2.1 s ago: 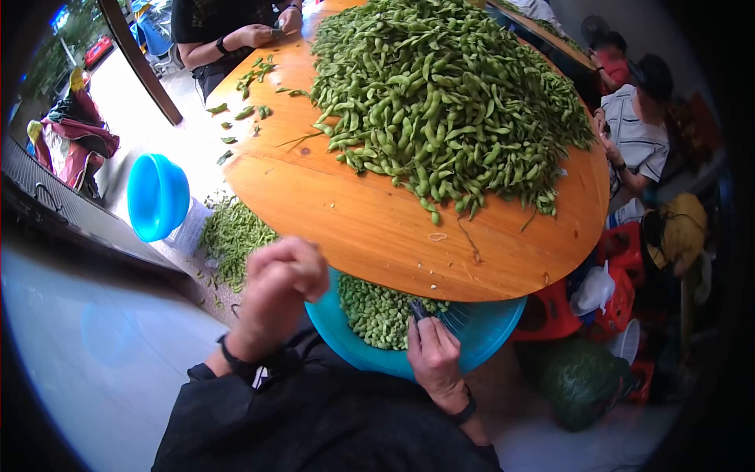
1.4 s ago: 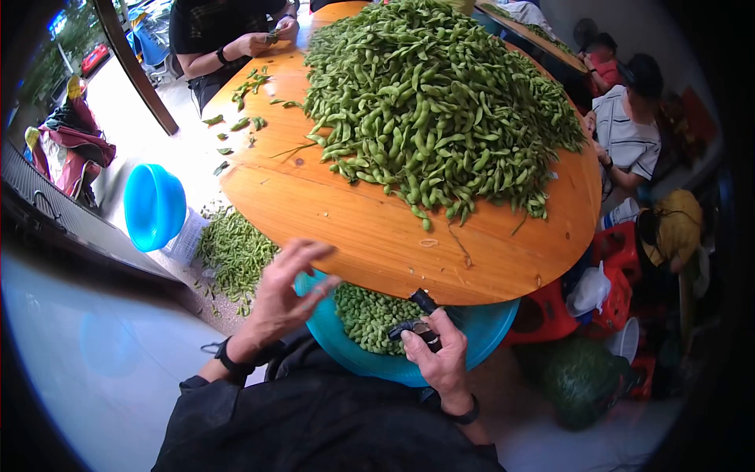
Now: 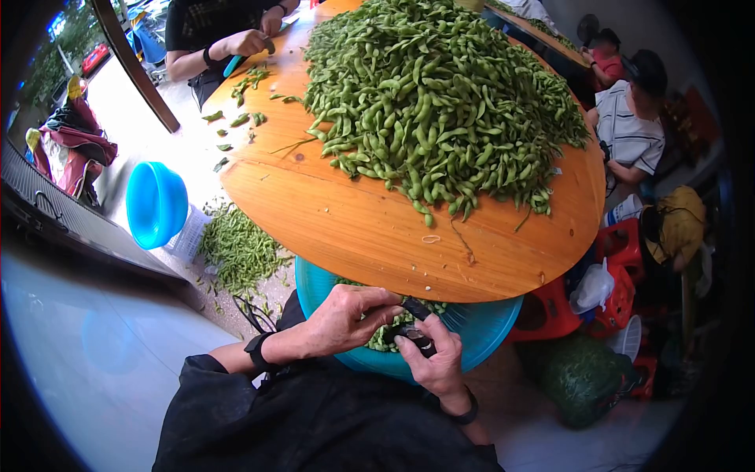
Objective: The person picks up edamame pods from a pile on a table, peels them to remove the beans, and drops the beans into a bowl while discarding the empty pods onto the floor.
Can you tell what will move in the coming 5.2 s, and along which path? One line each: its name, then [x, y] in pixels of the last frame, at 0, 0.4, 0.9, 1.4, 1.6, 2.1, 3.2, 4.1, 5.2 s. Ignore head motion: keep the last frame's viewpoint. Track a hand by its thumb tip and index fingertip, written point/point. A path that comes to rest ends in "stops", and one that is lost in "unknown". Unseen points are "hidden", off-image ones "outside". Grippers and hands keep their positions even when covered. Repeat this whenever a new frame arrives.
small black peeling tool: [416, 327] [414, 324] [466, 307] [471, 295] [443, 298] [441, 305] [455, 326] [525, 337] [476, 332]
green edamame pod: [427, 218] [427, 218] [433, 215] [435, 253] [428, 292] [425, 303] hidden hidden hidden
left hand: [399, 314]/[399, 304] [389, 313]/[397, 300] [413, 223]/[430, 216] [433, 261]/[431, 260] [424, 294]/[424, 302] [418, 304]/[416, 305] [406, 337]/[412, 329] [375, 283]/[370, 278] [295, 320]/[295, 315]
right hand: [397, 339]/[410, 321] [397, 335]/[408, 318] [466, 317]/[462, 318] [466, 300]/[460, 281] [439, 305]/[432, 288] [437, 313]/[433, 307] [455, 334]/[456, 327] [524, 337]/[529, 338] [471, 334]/[476, 332]

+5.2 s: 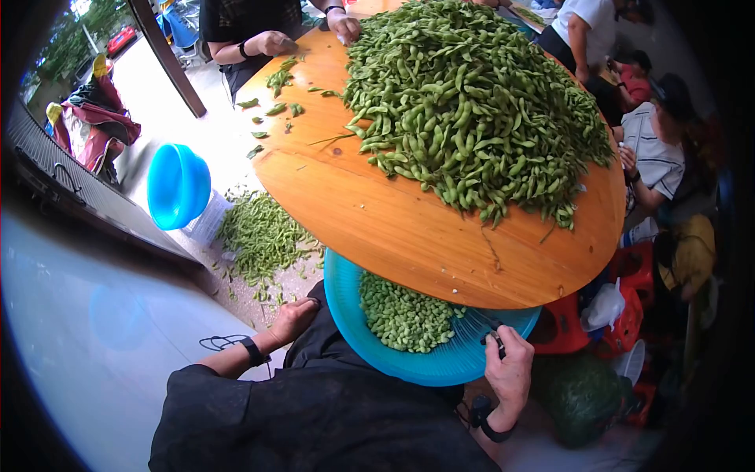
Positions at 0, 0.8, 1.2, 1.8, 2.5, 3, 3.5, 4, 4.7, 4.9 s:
small black peeling tool: [495, 337] [458, 332] [449, 330] [446, 326] [462, 324] [463, 289] [464, 298] [471, 283] [482, 280] [484, 285]
green edamame pod: hidden hidden hidden hidden [459, 169] [448, 283] [447, 296] [452, 286] [464, 272] [466, 281]
left hand: [314, 312]/[315, 308] [312, 331]/[317, 322] [326, 310]/[326, 310] [296, 337]/[295, 334] [444, 184]/[458, 180] [441, 290]/[445, 289] [442, 298]/[439, 297] [467, 296]/[455, 291] [462, 267]/[468, 285] [467, 273]/[474, 288]
right hand: [491, 339]/[495, 338] [453, 337]/[459, 337] [445, 336]/[450, 334] [444, 336]/[449, 336] [459, 332]/[464, 332] [457, 302]/[452, 294] [457, 306]/[457, 310] [464, 292]/[455, 286] [477, 287]/[481, 283] [473, 293]/[476, 290]

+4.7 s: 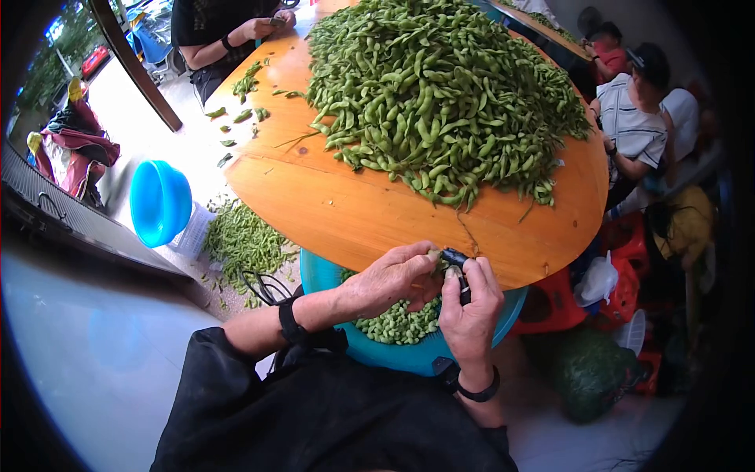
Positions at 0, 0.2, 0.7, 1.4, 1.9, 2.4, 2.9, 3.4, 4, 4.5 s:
small black peeling tool: [457, 265] [460, 270] [457, 276] [538, 300] [541, 308] [461, 285] [455, 292] [450, 298] [468, 288] [445, 295]
green edamame pod: [436, 258] [440, 268] [441, 270] [514, 296] hidden hidden hidden hidden hidden hidden
green edamame pod: hidden hidden hidden hidden [455, 193] [446, 279] [441, 289] [439, 300] [444, 291] [436, 294]
left hand: [434, 254]/[443, 271] [439, 259]/[449, 274] [434, 264]/[453, 261] [414, 341]/[421, 335] [446, 204]/[450, 196] [437, 280]/[434, 276] [435, 285]/[433, 293] [439, 302]/[425, 301] [427, 296]/[435, 306] [424, 294]/[421, 301]
right hand: [452, 273]/[455, 269] [450, 280]/[453, 276] [451, 282]/[457, 278] [530, 302]/[524, 298] [537, 310]/[534, 313] [450, 298]/[447, 299] [450, 299]/[448, 297] [442, 309]/[444, 305] [456, 297]/[452, 296] [439, 304]/[433, 299]

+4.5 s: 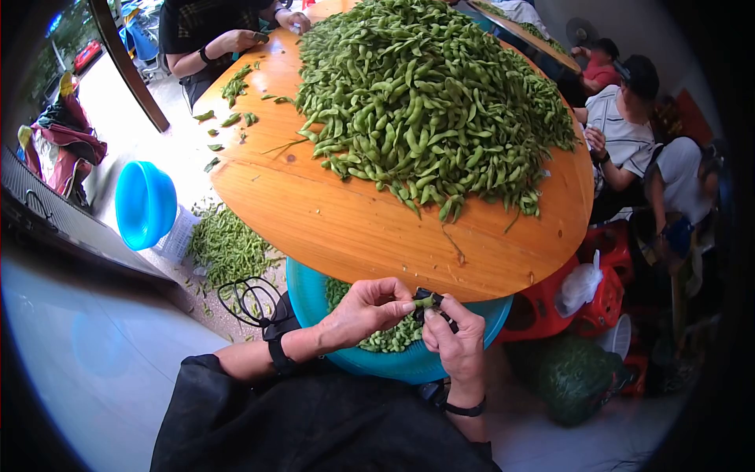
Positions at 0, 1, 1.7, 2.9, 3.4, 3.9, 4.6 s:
small black peeling tool: [432, 304] [430, 317] [428, 316] [526, 334] [521, 205] [484, 188] [489, 238]
left hand: [412, 304]/[409, 311] [408, 327]/[412, 302] [408, 312]/[430, 297] [310, 247]/[315, 235] [365, 139]/[369, 106] [408, 173]/[417, 129] [367, 214]/[404, 188]
right hand: [426, 313]/[421, 308] [418, 324]/[420, 328] [424, 319]/[429, 319] [525, 341]/[527, 336] [518, 209]/[518, 183] [479, 196]/[477, 175] [487, 251]/[487, 237]

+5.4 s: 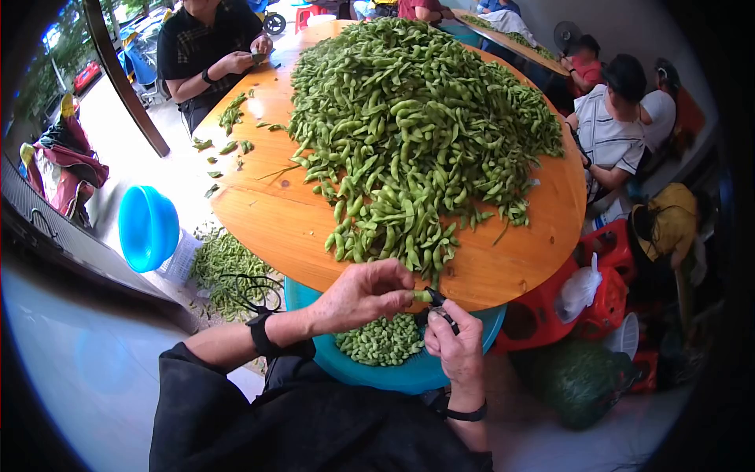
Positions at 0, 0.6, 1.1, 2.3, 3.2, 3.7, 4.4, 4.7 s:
small black peeling tool: [436, 306] [422, 312] [432, 309] [426, 324] [417, 325] [418, 329] [414, 323] [419, 330]
green edamame pod: [420, 296] [413, 309] [411, 316] [411, 321] [411, 318] [414, 320] [404, 327] [410, 329]
left hand: [410, 297]/[410, 293] [401, 318]/[395, 310] [396, 315]/[400, 310] [402, 329]/[397, 329] [400, 322]/[397, 326] [403, 323]/[398, 332] [414, 337]/[394, 329] [405, 339]/[398, 338]
right hand: [430, 314]/[425, 312] [418, 319]/[413, 321] [426, 321]/[421, 322] [421, 333]/[419, 336] [412, 334]/[410, 340] [414, 342]/[416, 346] [412, 337]/[413, 330] [420, 336]/[421, 331]

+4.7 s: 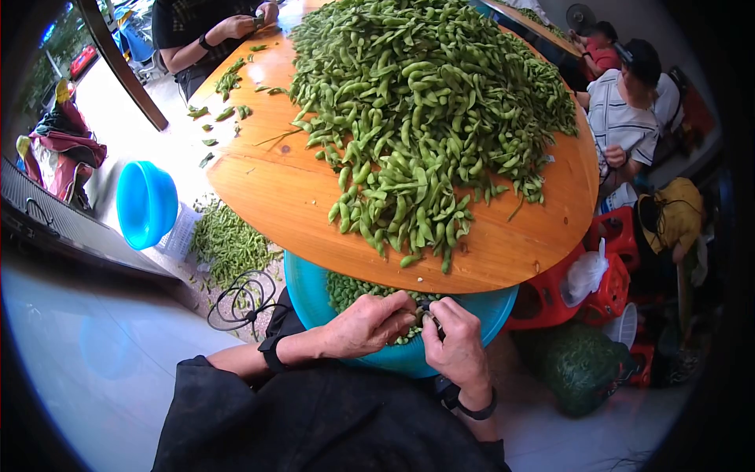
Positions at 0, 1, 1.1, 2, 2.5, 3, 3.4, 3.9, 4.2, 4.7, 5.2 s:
small black peeling tool: [429, 312] [436, 317] [420, 323] [560, 357] [482, 310] [430, 296] [435, 299] [426, 308] [426, 310] [428, 313] [538, 341]
green edamame pod: [420, 310] [416, 322] [404, 327] [509, 366] hidden hidden hidden hidden hidden hidden hidden
green edamame pod: [410, 260] [410, 260] [410, 260] [410, 260] [412, 257] [425, 294] [423, 299] [415, 309] [413, 309] [413, 311] hidden
left hand: [415, 321]/[407, 320] [408, 315]/[411, 319] [406, 314]/[409, 318] [476, 389]/[506, 367] [408, 275]/[412, 259] [419, 293]/[406, 294] [414, 287]/[406, 304] [406, 317]/[402, 299] [401, 312]/[408, 292] [403, 319]/[417, 313] [435, 284]/[449, 267]
right hand: [430, 318]/[431, 313] [422, 327]/[421, 309] [415, 329]/[413, 318] [543, 361]/[549, 357] [477, 321]/[475, 320] [429, 309]/[423, 309] [429, 307]/[423, 303] [422, 313]/[418, 317] [423, 315]/[426, 316] [424, 319]/[427, 317] [538, 338]/[542, 336]

